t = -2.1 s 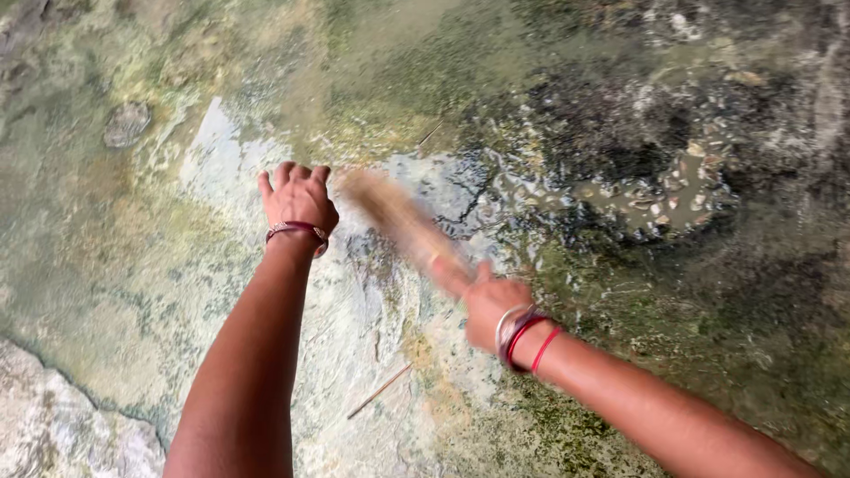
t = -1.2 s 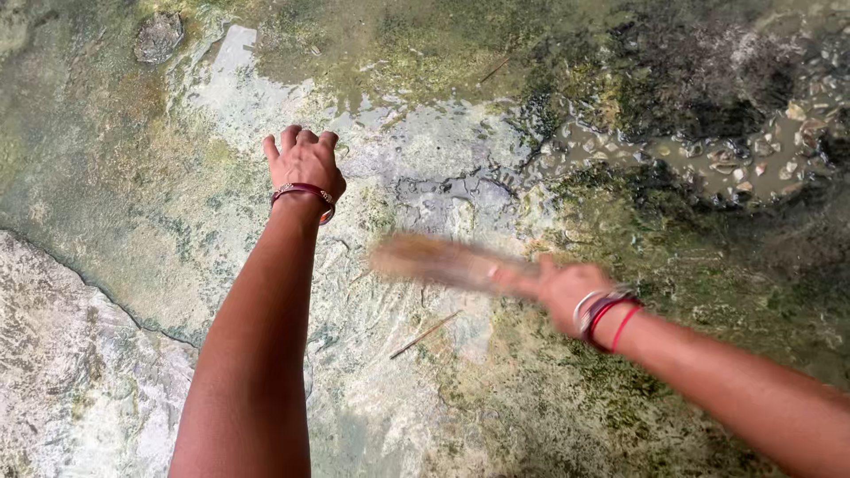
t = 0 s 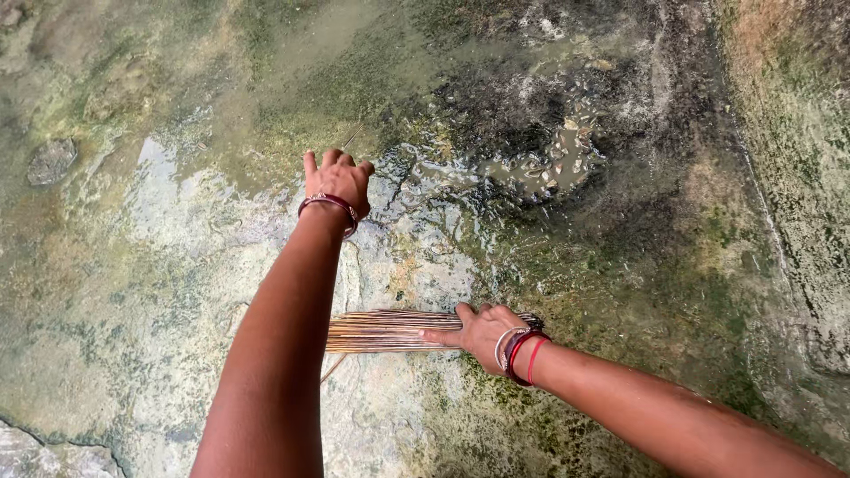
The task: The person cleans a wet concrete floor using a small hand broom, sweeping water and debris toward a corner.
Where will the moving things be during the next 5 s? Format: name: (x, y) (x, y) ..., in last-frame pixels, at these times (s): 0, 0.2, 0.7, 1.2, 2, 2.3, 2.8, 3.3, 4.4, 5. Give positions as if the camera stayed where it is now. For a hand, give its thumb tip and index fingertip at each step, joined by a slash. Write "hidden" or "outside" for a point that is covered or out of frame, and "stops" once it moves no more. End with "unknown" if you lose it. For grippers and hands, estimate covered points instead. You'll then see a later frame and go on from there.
small stick hand broom: (422, 331) (490, 235) (418, 271) (619, 186) (526, 140) (501, 209) (645, 199) (545, 201) (523, 202) (403, 296)
left hand: (350, 187)/(367, 167) (339, 191)/(355, 170) (338, 189)/(354, 167) (326, 184)/(338, 159) (340, 179)/(337, 149) (360, 171)/(361, 147) (385, 176)/(387, 151) (380, 179)/(382, 155) (341, 174)/(340, 151) (321, 183)/(322, 165)
right hand: (506, 331)/(439, 318) (557, 263)/(519, 230) (501, 291)/(438, 266) (644, 269)/(630, 194) (543, 182)/(539, 142) (544, 248)/(556, 219) (671, 260)/(669, 212) (531, 250)/(564, 191) (475, 245)/(524, 193) (462, 337)/(416, 290)

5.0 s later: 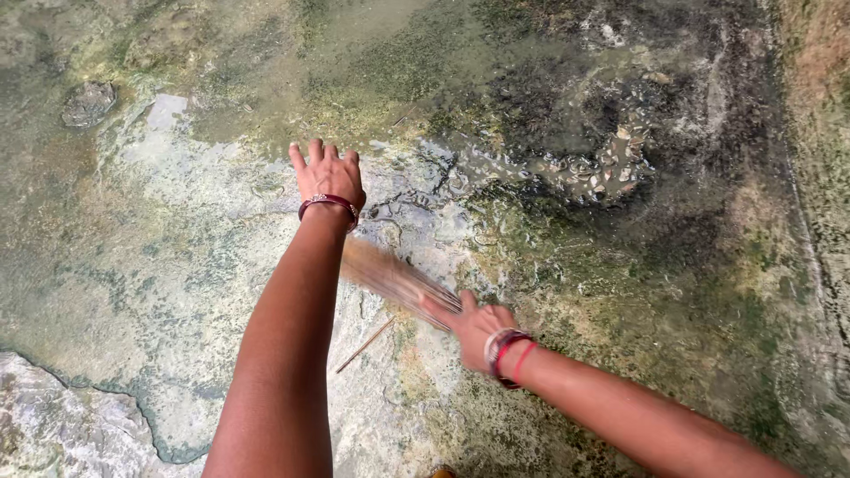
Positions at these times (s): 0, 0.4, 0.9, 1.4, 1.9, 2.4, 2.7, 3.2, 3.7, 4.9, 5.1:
small stick hand broom: (422, 295) (609, 189) (389, 252) (635, 150) (678, 210) (716, 180) (544, 128) (629, 118) (365, 230) (525, 130) (418, 201)
left hand: (347, 175)/(347, 155) (357, 171)/(358, 148) (353, 173)/(363, 158) (364, 173)/(369, 159) (441, 164)/(451, 147) (397, 167)/(407, 148) (395, 169)/(404, 154) (318, 179)/(326, 164) (314, 171)/(321, 156) (313, 173)/(318, 157) (313, 168)/(315, 151)
right hand: (480, 340)/(435, 290) (624, 256)/(605, 187) (456, 291)/(400, 252) (616, 203)/(626, 147) (733, 273)/(683, 214) (673, 211)/(692, 193) (531, 167)/(547, 137) (594, 151)/(601, 148) (391, 252)/(390, 233) (512, 164)/(531, 144) (451, 232)/(460, 214)

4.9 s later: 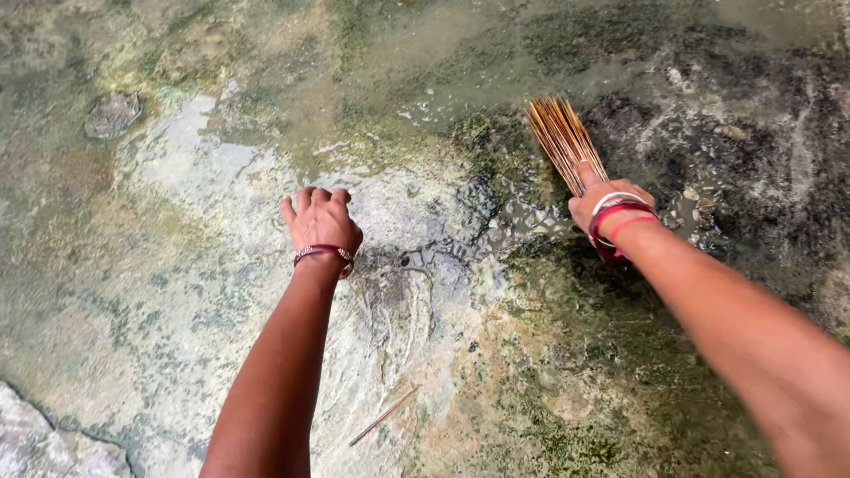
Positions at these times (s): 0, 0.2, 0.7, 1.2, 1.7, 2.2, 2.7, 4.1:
small stick hand broom: (580, 170) (457, 251) (519, 188) (326, 336) (408, 282) (407, 274) (396, 286) (293, 388)
left hand: (341, 220)/(346, 201) (341, 215)/(343, 196) (261, 252)/(261, 235) (229, 267)/(227, 246) (286, 252)/(283, 233) (274, 248)/(276, 223) (275, 249)/(277, 226) (179, 326)/(169, 305)
right hand: (564, 209)/(586, 184) (494, 289)/(503, 266) (517, 225)/(509, 185) (358, 351)/(359, 320) (444, 308)/(426, 268) (447, 307)/(424, 268) (437, 319)/(410, 281) (342, 393)/(308, 363)

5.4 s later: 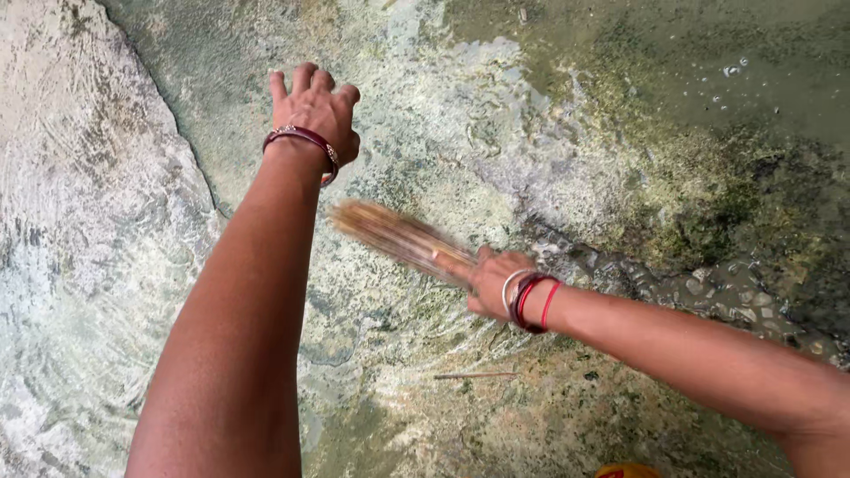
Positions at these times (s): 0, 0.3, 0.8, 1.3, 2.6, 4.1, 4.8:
small stick hand broom: (428, 251) (512, 104) (494, 161) (428, 226) (561, 158) outside outside
left hand: (340, 130)/(344, 94) (334, 131)/(337, 90) (341, 113)/(348, 77) (371, 107)/(376, 68) (465, 43)/(483, 3) (559, 10)/outside (536, 29)/outside
right hand: (485, 287)/(452, 244) (522, 160)/(511, 108) (534, 210)/(535, 161) (487, 257)/(444, 222) (603, 209)/(599, 175) (816, 151)/(846, 132) (826, 169)/outside

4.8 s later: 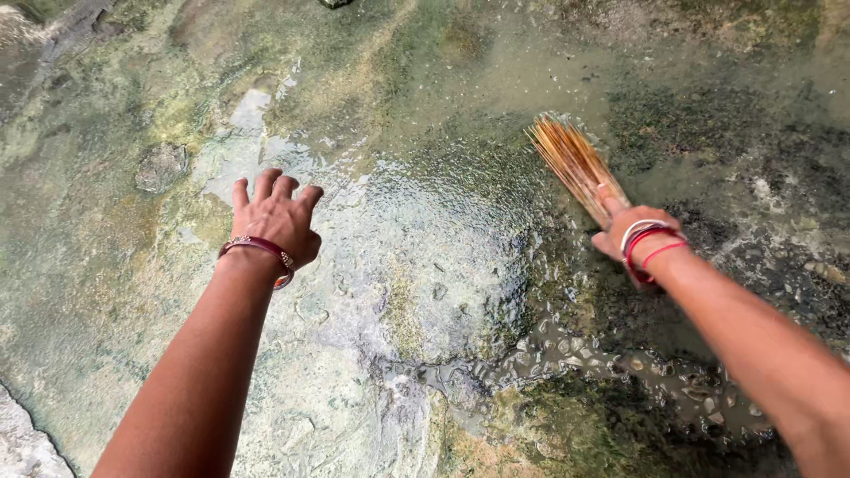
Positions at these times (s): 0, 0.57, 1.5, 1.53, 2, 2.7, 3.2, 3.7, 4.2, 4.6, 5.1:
small stick hand broom: (598, 190) (527, 172) (546, 200) (533, 217) (751, 181) (749, 208) (674, 165) (476, 207) (690, 169) (563, 195) (588, 223)
left hand: (307, 233)/(317, 187) (278, 197)/(282, 136) (420, 175)/(428, 109) (429, 173)/(437, 107) (465, 146)/(479, 73) (472, 144)/(496, 78) (473, 141)/(499, 74) (466, 146)/(487, 77) (445, 155)/(465, 91) (443, 160)/(470, 97) (422, 169)/(447, 103)
right hand: (584, 246)/(604, 222) (539, 217)/(543, 197) (565, 251)/(564, 229) (561, 273)/(550, 240) (725, 241)/(740, 222) (704, 248)/(723, 253) (653, 242)/(660, 220) (498, 274)/(501, 260) (640, 240)/(651, 226) (554, 273)/(558, 251) (627, 294)/(613, 252)

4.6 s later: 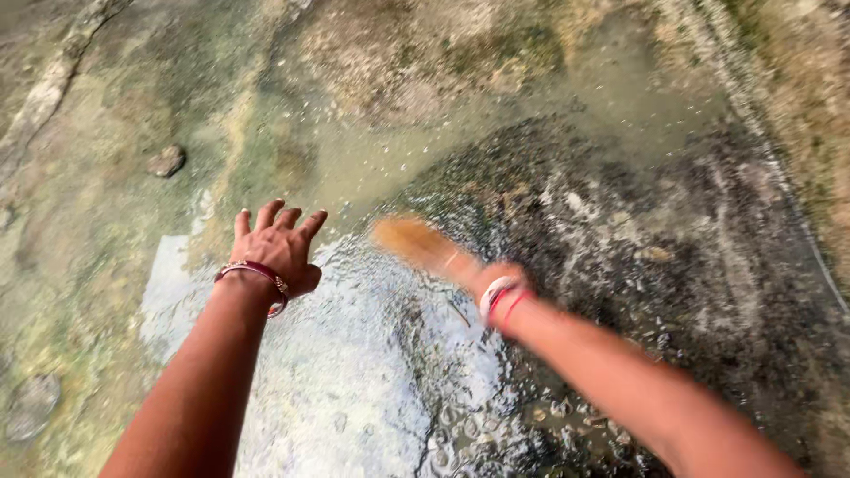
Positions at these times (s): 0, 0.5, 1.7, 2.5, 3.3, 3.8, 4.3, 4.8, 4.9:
small stick hand broom: (448, 260) (474, 279) (549, 275) (528, 210) (612, 247) (503, 187) (396, 238) (379, 250) (320, 314)
left hand: (309, 273)/(318, 213) (292, 287)/(299, 223) (294, 296)/(302, 239) (286, 305)/(290, 242) (300, 296)/(307, 234) (315, 298)/(327, 241) (302, 296)/(318, 240) (267, 331)/(283, 271) (263, 330)/(280, 270)
right hand: (464, 334)/(464, 311) (527, 333)/(506, 296) (599, 313)/(608, 291) (537, 295)/(536, 265) (641, 278)/(646, 216) (483, 317)/(479, 256) (442, 319)/(415, 258) (448, 320)/(428, 253) (399, 356)/(367, 289)

